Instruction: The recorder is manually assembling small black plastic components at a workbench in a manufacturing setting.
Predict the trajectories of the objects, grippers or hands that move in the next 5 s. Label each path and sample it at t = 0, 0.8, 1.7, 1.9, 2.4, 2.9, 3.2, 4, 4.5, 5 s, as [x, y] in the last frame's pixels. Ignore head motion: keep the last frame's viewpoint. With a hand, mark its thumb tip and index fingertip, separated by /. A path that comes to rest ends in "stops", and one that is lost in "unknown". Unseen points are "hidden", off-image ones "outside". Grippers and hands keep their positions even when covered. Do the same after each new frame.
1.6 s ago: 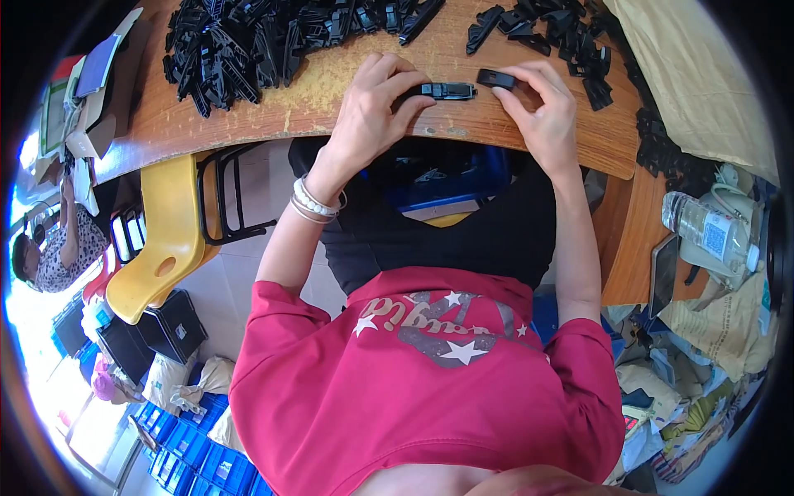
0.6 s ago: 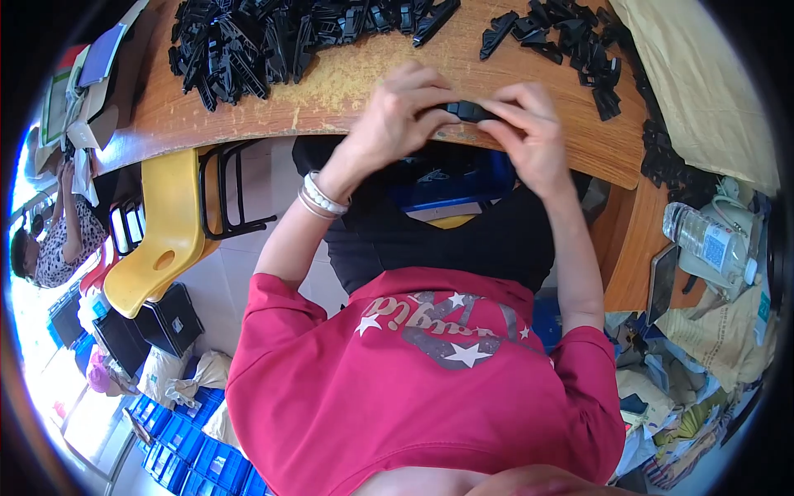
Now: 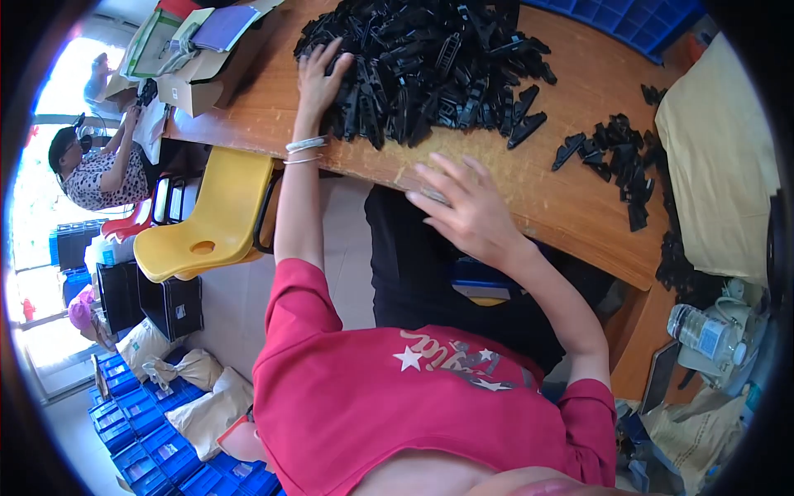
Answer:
pile of long black plastic parts: [416, 62] [483, 76] [444, 127] stops
pile of small black plastic caps: [623, 159] [623, 159] [607, 158] [605, 170] [619, 176] stops
left hand: [348, 57]/[338, 38] [455, 110]/[432, 69] [556, 219]/[563, 168] [560, 213]/[567, 169] [496, 198]/[513, 187] [471, 237]/[480, 232] [543, 223]/[556, 189] [562, 249]/[557, 209] unknown
right hand: [435, 220]/[419, 195] [472, 179]/[462, 151] [598, 76]/[610, 75] [605, 95]/[608, 84] [645, 259]/[651, 242] [618, 256]/[632, 243] [492, 258]/[494, 254] unknown

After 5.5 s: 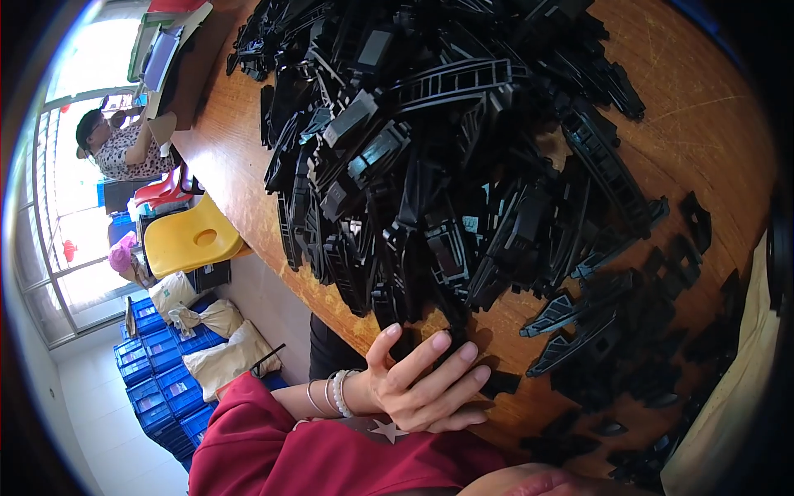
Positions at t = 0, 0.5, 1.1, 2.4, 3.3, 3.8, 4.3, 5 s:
blue plastic bin: hidden hidden [453, 346] [453, 346] [453, 346] [453, 346] [453, 346] [467, 261]
long black plastic part: hidden hidden [427, 346] [462, 364] hidden hidden hidden hidden
small black plastic cap: hidden hidden [466, 409] [505, 383] hidden hidden hidden hidden
long black plastic part: hidden hidden hidden hidden [447, 346] [448, 345] [425, 342] hidden
small black plastic cap: hidden hidden hidden hidden [514, 348] [488, 368] [451, 359] hidden
left hand: [480, 422]/[478, 370] [494, 383]/[497, 347] [423, 331]/[434, 351] [445, 356]/[454, 351] [431, 343]/[435, 330] [435, 340]/[442, 330] [406, 362]/[402, 346] [450, 321]/[449, 306]

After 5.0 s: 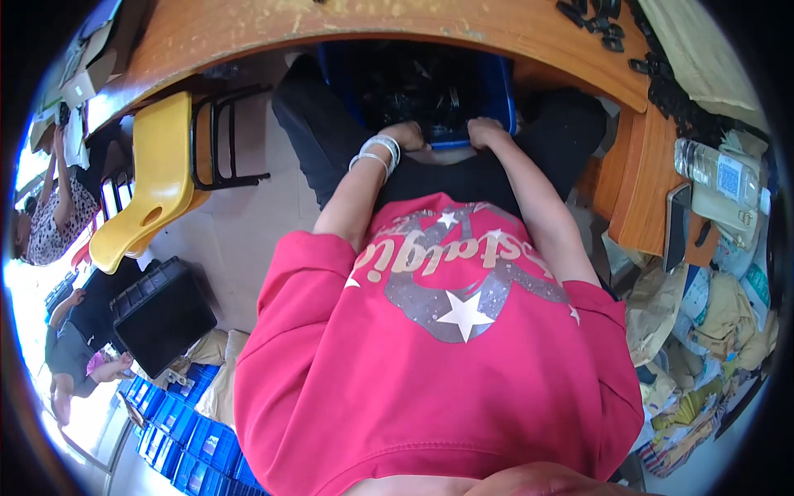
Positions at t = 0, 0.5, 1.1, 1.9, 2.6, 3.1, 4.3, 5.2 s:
blue plastic bin: [419, 93] [451, 97] stops
long black plastic part: hidden hidden outside outside [435, 54] hidden hidden hidden
small black plastic cap: hidden hidden outside [514, 4] [465, 51] hidden hidden hidden
long black plastic part: hidden hidden hidden outside outside outside hidden [479, 20]
small black plastic cap: hidden hidden hidden hidden hidden hidden outside [511, 30]
left hand: [431, 152]/[421, 146] outside [415, 13]/[418, 7] outside [441, 12]/outside [456, 18]/outside outside [468, 29]/[476, 13]
right hand: [478, 141]/[474, 138] [548, 7]/outside outside [512, 10]/outside [473, 55]/[470, 36] [554, 22]/[559, 15] [553, 3]/outside [516, 42]/[515, 23]

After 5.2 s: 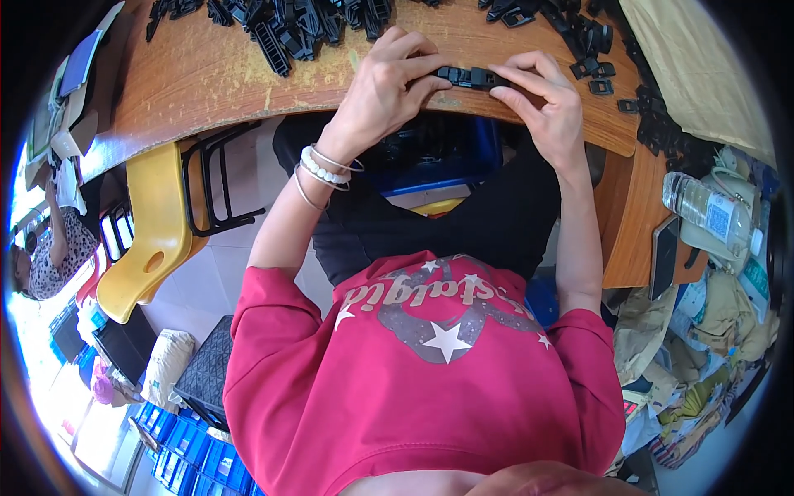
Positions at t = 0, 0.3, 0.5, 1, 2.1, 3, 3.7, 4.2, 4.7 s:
long black plastic part: [452, 76] [453, 112] hidden hidden hidden hidden hidden hidden hidden
small black plastic cap: [488, 79] [481, 120] hidden hidden hidden hidden hidden hidden hidden
long black plastic part: hidden hidden hidden hidden [516, 1] [441, 63] [436, 68] hidden hidden
small black plastic cap: hidden hidden hidden hidden hidden [491, 49] [465, 67] hidden hidden
small black plastic cap: hidden hidden hidden hidden hidden hidden hidden [574, 70] [512, 50]
left hand: [441, 84]/[449, 65] [439, 96]/[444, 67] [380, 12]/outside [432, 54]/[440, 27] [503, 20]/[494, 9] [427, 77]/[426, 58] [436, 80]/[431, 60] [499, 11]/[495, 6] [443, 62]/[442, 41]
right hand: [493, 93]/[491, 70] [469, 130]/[469, 108] [480, 103]/[483, 92] [513, 30]/[517, 19] [514, 44]/[512, 34] [505, 59]/[486, 40] [466, 75]/[464, 57] [578, 79]/[578, 65] [526, 57]/[507, 45]

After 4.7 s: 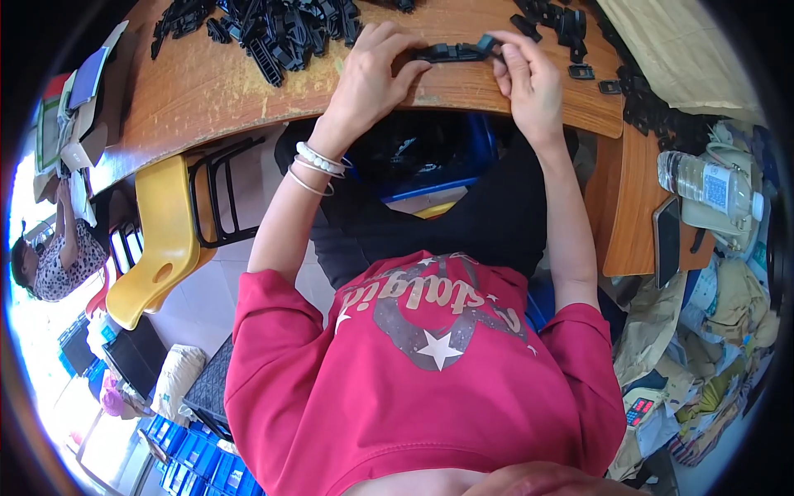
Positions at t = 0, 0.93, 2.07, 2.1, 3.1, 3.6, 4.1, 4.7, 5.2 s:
long black plastic part: hidden [417, 1] [436, 72] [437, 71] hidden hidden hidden hidden hidden
long black plastic part: hidden hidden [431, 7] [431, 7] [431, 7] [431, 7] [444, 26] [465, 58] [470, 51]
small black plastic cap: hidden hidden [581, 71] [581, 71] [581, 71] [581, 71] [579, 64] [506, 62] [505, 57]
left hand: [425, 62]/[422, 43] [391, 13]/outside [425, 77]/[426, 58] [427, 77]/[428, 58] [333, 93]/[347, 56] [404, 84]/[385, 63] [429, 26]/[443, 13] [450, 55]/[447, 36] [434, 48]/[421, 22]
right hand: [503, 50]/[484, 40] [483, 65]/[484, 51] [479, 85]/[482, 69] [476, 84]/[479, 68] [510, 79]/[505, 75] [586, 79]/[592, 67] [562, 58]/[565, 56] [499, 62]/[500, 45] [499, 56]/[496, 38]

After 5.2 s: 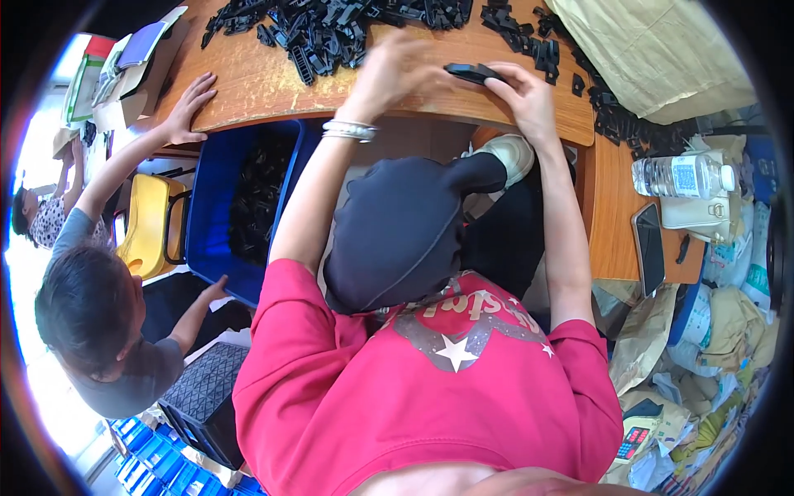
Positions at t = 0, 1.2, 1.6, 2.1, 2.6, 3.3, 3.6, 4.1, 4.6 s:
small black plastic cap: hidden [545, 66] [499, 78] [474, 88] hidden hidden hidden hidden hidden
long black plastic part: hidden hidden hidden hidden hidden [436, 51] [446, 68] [451, 74] [531, 83]
small black plastic cap: hidden hidden hidden hidden hidden [519, 63] [494, 72] [473, 78] [538, 71]
left hand: [436, 72]/[427, 51] [447, 84]/[445, 68] [450, 87]/[446, 71] [453, 91]/[455, 75] [454, 80]/[451, 69] [448, 73]/[443, 46] [436, 67]/[442, 43] [451, 80]/[450, 65] [418, 33]/[421, 23]
right hand: [488, 80]/[486, 66] [540, 71]/[554, 67] [493, 76]/[498, 65] [479, 93]/[481, 80] [617, 329]/[616, 322] [515, 66]/[522, 55] [488, 80]/[494, 69] [465, 87]/[471, 72] [528, 46]/[530, 58]

